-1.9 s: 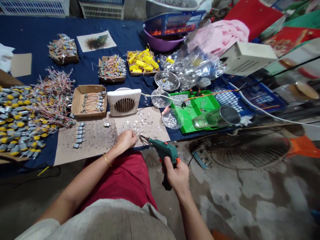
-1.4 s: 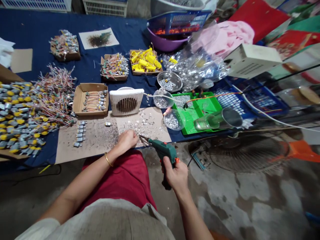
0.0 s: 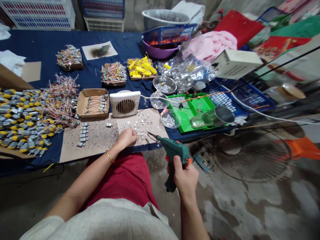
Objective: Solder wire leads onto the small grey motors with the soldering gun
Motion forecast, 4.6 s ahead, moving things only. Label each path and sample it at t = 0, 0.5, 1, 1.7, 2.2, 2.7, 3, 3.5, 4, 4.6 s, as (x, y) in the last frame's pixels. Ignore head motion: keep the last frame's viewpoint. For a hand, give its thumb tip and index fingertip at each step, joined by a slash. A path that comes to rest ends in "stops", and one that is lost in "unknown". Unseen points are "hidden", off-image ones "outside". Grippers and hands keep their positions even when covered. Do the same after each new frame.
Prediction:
green soldering gun: (174, 151) (175, 149) (155, 137) (153, 139) (154, 142) (149, 139) (131, 133) (126, 130) (124, 129) (120, 127)
thin wire lead: (138, 135) (139, 135) (115, 133) (113, 139) (116, 137) (106, 134) stops
left hand: (135, 137)/(135, 140) (134, 137)/(135, 140) (112, 135)/(112, 137) (109, 133)/(110, 132) (114, 138)/(114, 138) (108, 134)/(109, 136) (105, 131)/(106, 133) stops
right hand: (174, 155)/(171, 167) (174, 154)/(171, 166) (156, 140)/(155, 151) (153, 142)/(152, 153) (154, 146)/(153, 157) (149, 143)/(149, 154) (131, 135)/(137, 148) (124, 134)/(132, 146) (121, 132)/(131, 143) (116, 132)/(129, 141)

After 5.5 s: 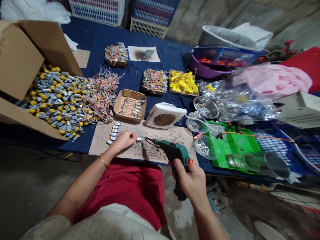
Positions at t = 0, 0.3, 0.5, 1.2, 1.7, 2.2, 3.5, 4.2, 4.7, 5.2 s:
green soldering gun: (175, 153) (177, 157) (177, 158) (178, 165) (180, 166) (179, 168) (163, 163) (159, 164) stops
right hand: (173, 157)/(179, 173) (177, 161)/(178, 175) (176, 164)/(177, 178) (179, 171)/(177, 184) (181, 173)/(176, 184) (180, 174)/(178, 186) (163, 168)/(159, 171) (157, 172)/(156, 165) (155, 172)/(156, 160) (157, 173)/(159, 162)

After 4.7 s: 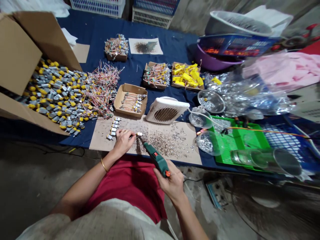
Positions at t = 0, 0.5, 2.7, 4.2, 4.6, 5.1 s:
green soldering gun: (158, 160) (160, 160) (187, 165) (163, 156) (161, 157) (163, 158)
right hand: (155, 167)/(156, 155) (157, 168)/(159, 157) (189, 171)/(182, 181) (161, 163)/(160, 161) (160, 164)/(158, 163) (161, 166)/(160, 162)

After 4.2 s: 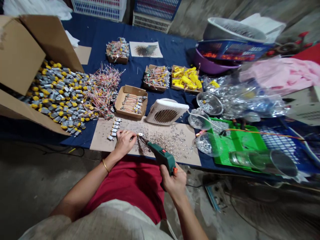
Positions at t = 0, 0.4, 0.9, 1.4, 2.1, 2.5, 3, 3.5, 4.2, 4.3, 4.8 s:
green soldering gun: (163, 157) (161, 158) (162, 159) (172, 160) (168, 159) (170, 158) (243, 111) (233, 112) (220, 113) stops
left hand: (136, 137)/(136, 137) (135, 137)/(136, 138) (135, 137)/(135, 138) (135, 137)/(136, 138) (135, 137)/(136, 138) (133, 138)/(135, 135) (134, 147)/(135, 140) (134, 145)/(131, 137) (132, 146)/(129, 139) (132, 145)/(130, 139) (132, 143)/(130, 137)
right hand: (162, 163)/(160, 162) (160, 165)/(159, 163) (161, 166)/(160, 162) (170, 166)/(167, 170) (166, 165)/(164, 166) (170, 166)/(170, 174) (266, 102)/(252, 104) unknown

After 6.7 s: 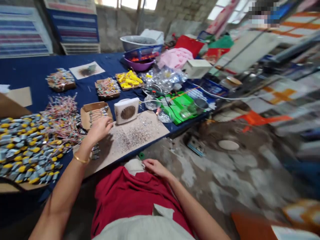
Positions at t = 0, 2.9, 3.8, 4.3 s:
right hand: (144, 162)/(142, 165) (229, 100)/(226, 104) (219, 87)/(218, 87) (289, 132)/(282, 140)

